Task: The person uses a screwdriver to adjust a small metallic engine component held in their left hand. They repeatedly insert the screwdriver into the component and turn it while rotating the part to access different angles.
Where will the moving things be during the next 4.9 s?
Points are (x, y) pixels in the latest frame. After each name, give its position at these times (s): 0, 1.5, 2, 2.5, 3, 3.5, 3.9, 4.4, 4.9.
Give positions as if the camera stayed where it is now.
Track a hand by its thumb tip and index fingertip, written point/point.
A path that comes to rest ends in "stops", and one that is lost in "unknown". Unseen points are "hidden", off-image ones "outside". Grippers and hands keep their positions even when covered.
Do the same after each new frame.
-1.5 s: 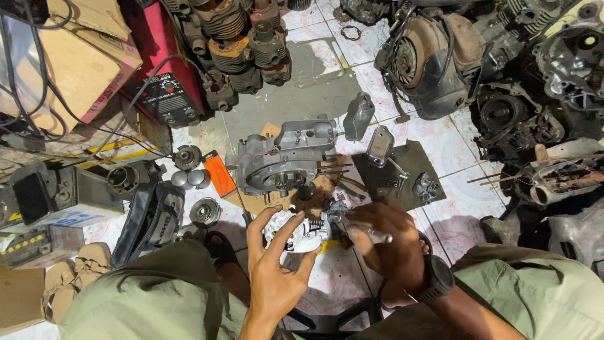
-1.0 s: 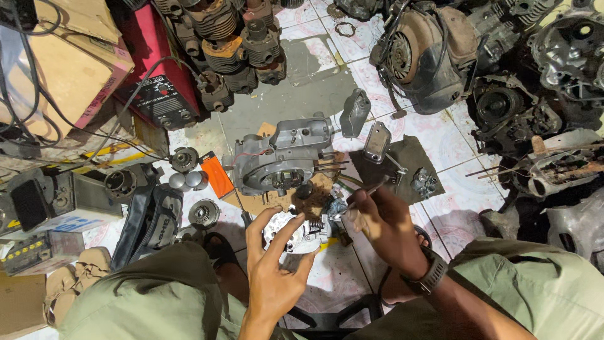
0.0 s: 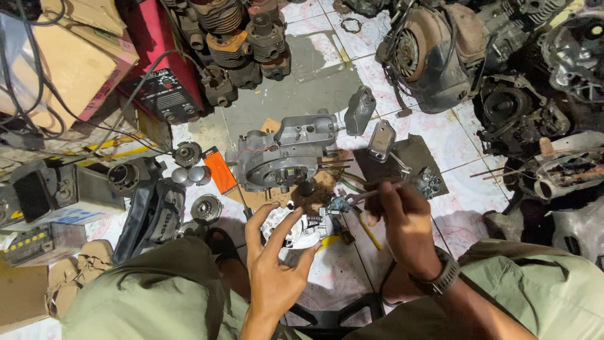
silver metal wrench: (372, 195) (338, 229) (370, 215) (367, 196) (380, 221) (345, 241) (352, 243) (365, 199) (361, 197)
right hand: (384, 184)/(373, 208) (342, 250)/(334, 230) (359, 215)/(356, 209) (364, 189)/(359, 216) (374, 220)/(367, 205) (342, 252)/(338, 232) (342, 242)/(342, 229) (369, 194)/(376, 216) (367, 188)/(361, 208)

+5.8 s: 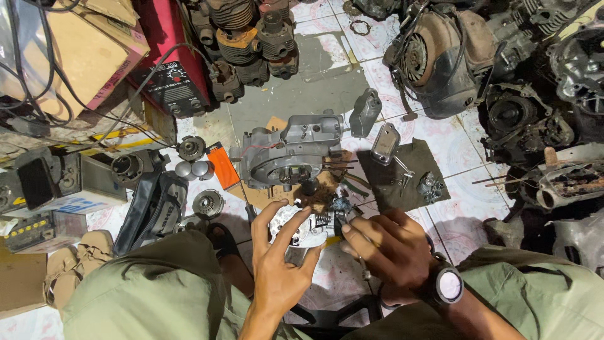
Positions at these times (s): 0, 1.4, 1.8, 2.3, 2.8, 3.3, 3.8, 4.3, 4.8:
small silver engine component with spring: (298, 226) (301, 226) (301, 227) (307, 227) stops
silver metal wrench: (352, 240) (364, 245) (356, 243) (377, 198) (378, 198) (359, 242) (380, 216) (353, 204) (383, 232)
left hand: (315, 242)/(309, 211) (314, 242)/(309, 211) (313, 243)/(309, 210) (320, 241)/(316, 213) (322, 241)/(320, 213) (315, 241)/(311, 210) (316, 243)/(313, 214) (324, 243)/(322, 215) (324, 240)/(316, 212)
right hand: (343, 247)/(346, 232) (353, 235)/(357, 228) (343, 243)/(348, 227) (376, 198)/(364, 200) (390, 185)/(371, 198) (348, 246)/(353, 231) (375, 215)/(368, 206) (371, 192)/(353, 202) (375, 227)/(376, 227)

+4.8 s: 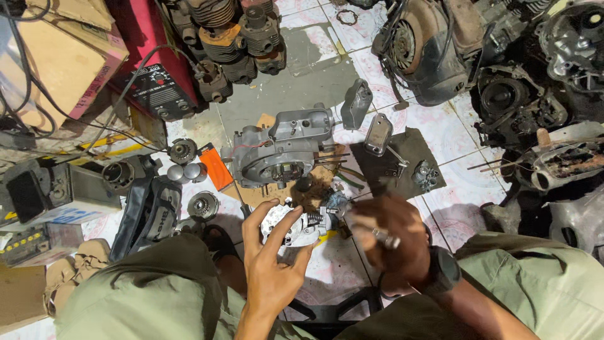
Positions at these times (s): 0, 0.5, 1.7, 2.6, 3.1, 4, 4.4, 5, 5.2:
silver metal wrench: (367, 229) (341, 239) (371, 223) (365, 205) (339, 198) (338, 237) (348, 233) (361, 217) (361, 213)
left hand: (310, 240)/(300, 212) (302, 242)/(295, 211) (309, 239)/(296, 210) (305, 242)/(293, 209) (308, 242)/(296, 209) (300, 242)/(285, 205) (304, 243)/(290, 208) (305, 243)/(296, 211) (305, 241)/(296, 211)
right hand: (359, 224)/(361, 223) (331, 243)/(332, 227) (365, 221)/(355, 210) (366, 206)/(357, 200) (350, 200)/(337, 194) (332, 243)/(329, 227) (338, 233)/(333, 218) (354, 216)/(347, 213) (356, 214)/(346, 217)

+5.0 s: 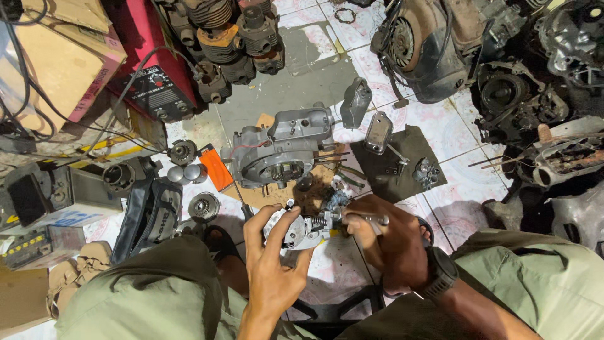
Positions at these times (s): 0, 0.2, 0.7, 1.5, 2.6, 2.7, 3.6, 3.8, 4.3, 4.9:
small silver engine component with spring: (294, 229) (294, 229) (290, 229) (250, 217) (258, 221) (261, 224) (274, 225) (274, 222) stops
silver metal wrench: (362, 217) (362, 213) (356, 209) hidden hidden hidden (335, 227) (333, 226) (332, 221) (330, 215)
left hand: (306, 244)/(297, 212) (306, 242)/(297, 212) (294, 245)/(290, 211) (266, 228)/(240, 202) (281, 235)/(254, 202) (283, 238)/(254, 204) (295, 241)/(270, 203) (294, 238)/(270, 202) (296, 232)/(275, 197) (298, 232)/(275, 198)
right hand: (355, 216)/(348, 213) (357, 214)/(347, 218) (347, 211)/(339, 210) (311, 208)/(315, 214) (306, 201)/(305, 202) (317, 212)/(316, 201) (317, 229)/(310, 222) (319, 229)/(310, 218) (321, 219)/(315, 216) (319, 214)/(327, 224)

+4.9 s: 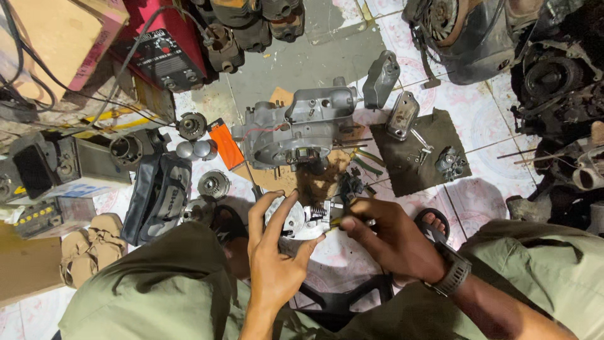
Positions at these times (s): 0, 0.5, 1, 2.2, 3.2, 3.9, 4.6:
small silver engine component with spring: (296, 220) (298, 223) (302, 219) (298, 212) (296, 211) (296, 215) (283, 209)
silver metal wrench: (357, 221) (357, 225) (360, 220) (401, 191) (348, 212) (350, 214) (350, 217)
left hand: (317, 234)/(294, 195) (320, 238)/(288, 196) (326, 236)/(283, 193) (322, 233)/(266, 186) (320, 230)/(265, 182) (319, 229)/(271, 192) (309, 220)/(255, 192)
right hand: (345, 220)/(351, 230) (346, 231)/(343, 227) (350, 225)/(363, 239) (428, 196)/(405, 204) (356, 221)/(353, 201) (354, 222)/(349, 208) (361, 241)/(354, 232)

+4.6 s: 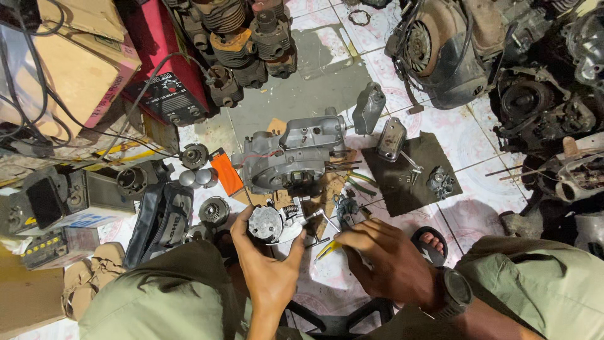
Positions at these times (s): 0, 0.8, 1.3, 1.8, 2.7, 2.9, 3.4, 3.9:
small silver engine component with spring: (276, 224) (300, 229) (306, 234) (294, 227) (283, 219) (288, 219) (310, 230) (309, 234)
silver metal wrench: (335, 227) (355, 234) (359, 217) (343, 211) (340, 230) (345, 239) (362, 223) (363, 217)
left hand: (300, 233)/(250, 209) (312, 250)/(280, 208) (318, 255)/(290, 210) (318, 243)/(273, 207) (305, 228)/(263, 205) (310, 231)/(267, 205) (323, 251)/(293, 208) (321, 255)/(291, 210)
right hand: (346, 249)/(338, 240) (363, 249)/(364, 222) (361, 214)/(366, 173) (349, 217)/(340, 196) (347, 254)/(344, 245) (351, 262)/(345, 249) (364, 230)/(366, 210) (361, 198)/(360, 181)

